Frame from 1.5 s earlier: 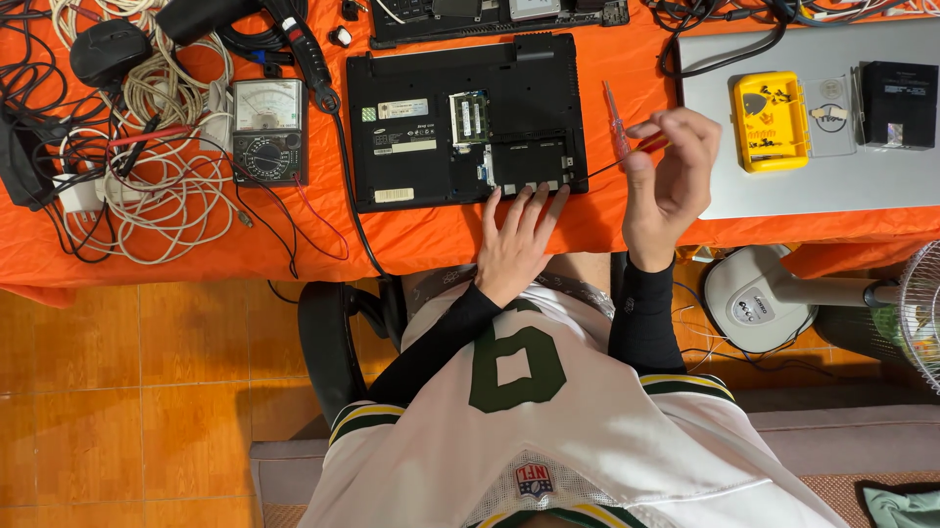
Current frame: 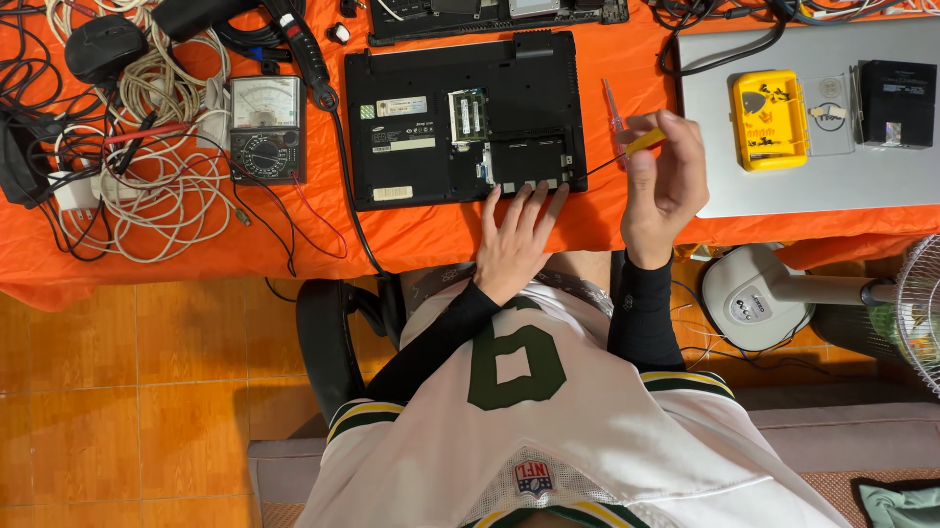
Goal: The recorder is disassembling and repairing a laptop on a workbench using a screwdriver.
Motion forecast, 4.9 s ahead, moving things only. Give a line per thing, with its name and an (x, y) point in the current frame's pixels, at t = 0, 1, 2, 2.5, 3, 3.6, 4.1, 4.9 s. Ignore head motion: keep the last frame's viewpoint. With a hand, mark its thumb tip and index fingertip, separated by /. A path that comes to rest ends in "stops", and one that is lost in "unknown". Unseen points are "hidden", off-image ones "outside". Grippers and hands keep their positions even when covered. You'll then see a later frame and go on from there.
yellow and red handled screwdriver: (633, 147) (630, 153) (630, 154) (637, 153) (646, 156) stops
right hand: (640, 150)/(660, 116) (632, 151)/(662, 116) (632, 155)/(664, 121) (642, 154)/(675, 124) (654, 153)/(688, 128) (659, 150)/(693, 127) (654, 153)/(688, 127) (662, 156)/(698, 130)

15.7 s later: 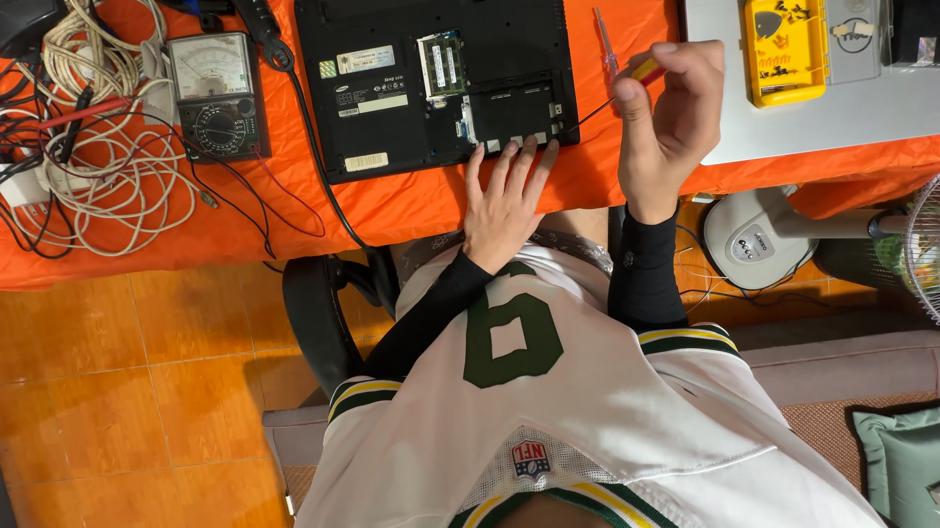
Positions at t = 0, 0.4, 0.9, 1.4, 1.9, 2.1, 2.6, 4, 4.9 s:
yellow and red handled screwdriver: (634, 78) (632, 75) (653, 88) (654, 122) (651, 128) (647, 112) (584, 84) (641, 65) (621, 68)
right hand: (614, 82)/(658, 52) (612, 83)/(660, 49) (662, 86)/(706, 57) (673, 120)/(711, 109) (666, 130)/(702, 124) (665, 117)/(703, 106) (557, 86)/(600, 65) (654, 46)/(671, 13) (620, 49)/(633, 31)

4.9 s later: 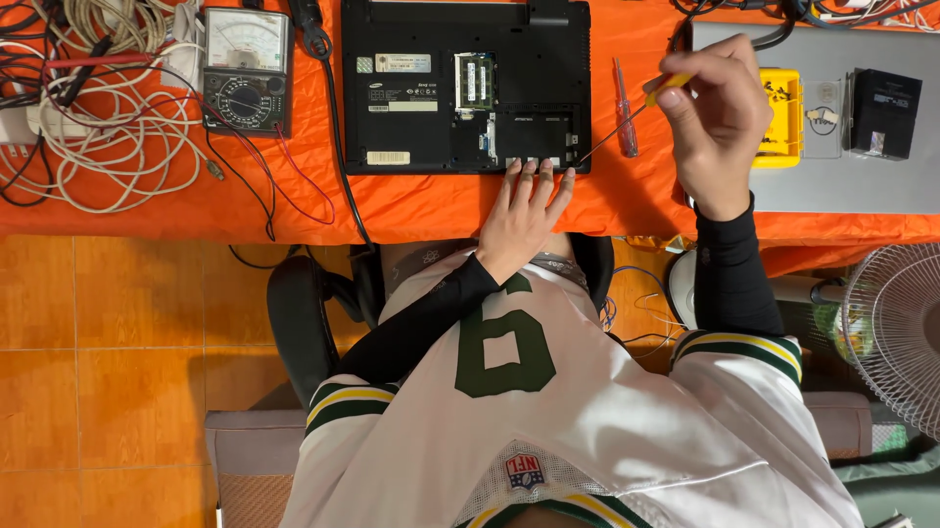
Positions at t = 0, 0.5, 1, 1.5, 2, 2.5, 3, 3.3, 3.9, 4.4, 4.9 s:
yellow and red handled screwdriver: (652, 98) (648, 103) (645, 101) (662, 106) (623, 136) (642, 124) (644, 125) (646, 123) (647, 124) (649, 124) (639, 126)
left hand: (548, 204)/(565, 167) (542, 207)/(565, 167) (540, 207)/(564, 170) (544, 209)/(563, 172) (538, 214)/(560, 172) stops
right hand: (653, 82)/(667, 68) (644, 95)/(657, 57) (646, 99)/(656, 67) (639, 105)/(669, 79) (635, 121)/(663, 104) (665, 116)/(677, 112) (668, 118)/(679, 116) (664, 118)/(674, 117) (667, 117)/(676, 116) (667, 116)/(678, 112) (645, 119)/(665, 109)

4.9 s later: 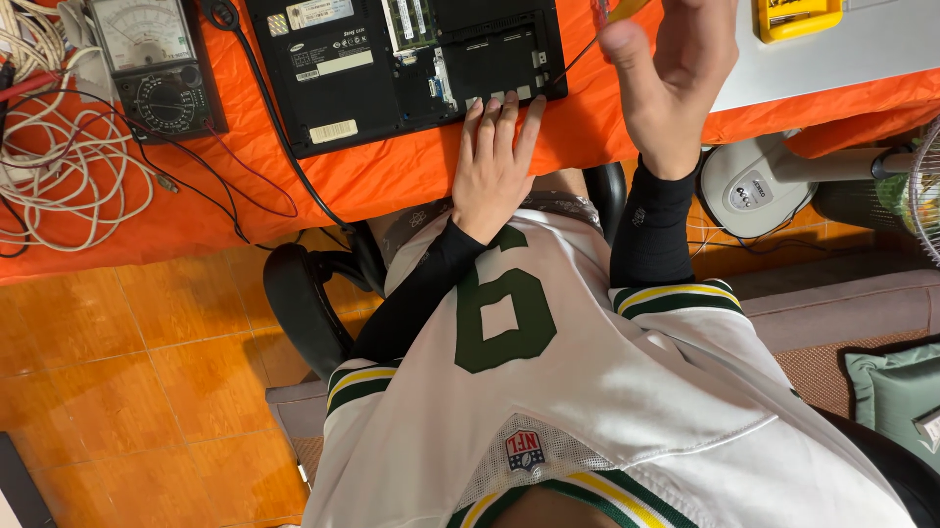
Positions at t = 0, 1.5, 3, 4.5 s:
yellow and red handled screwdriver: (615, 16) (603, 5) (572, 61) (647, 135)
left hand: (519, 140)/(536, 97) (512, 145)/(537, 95) (518, 148)/(542, 103) (539, 141)/(536, 103)
right hand: (622, 5)/outside outside (580, 39)/(581, 36) (674, 143)/(701, 141)

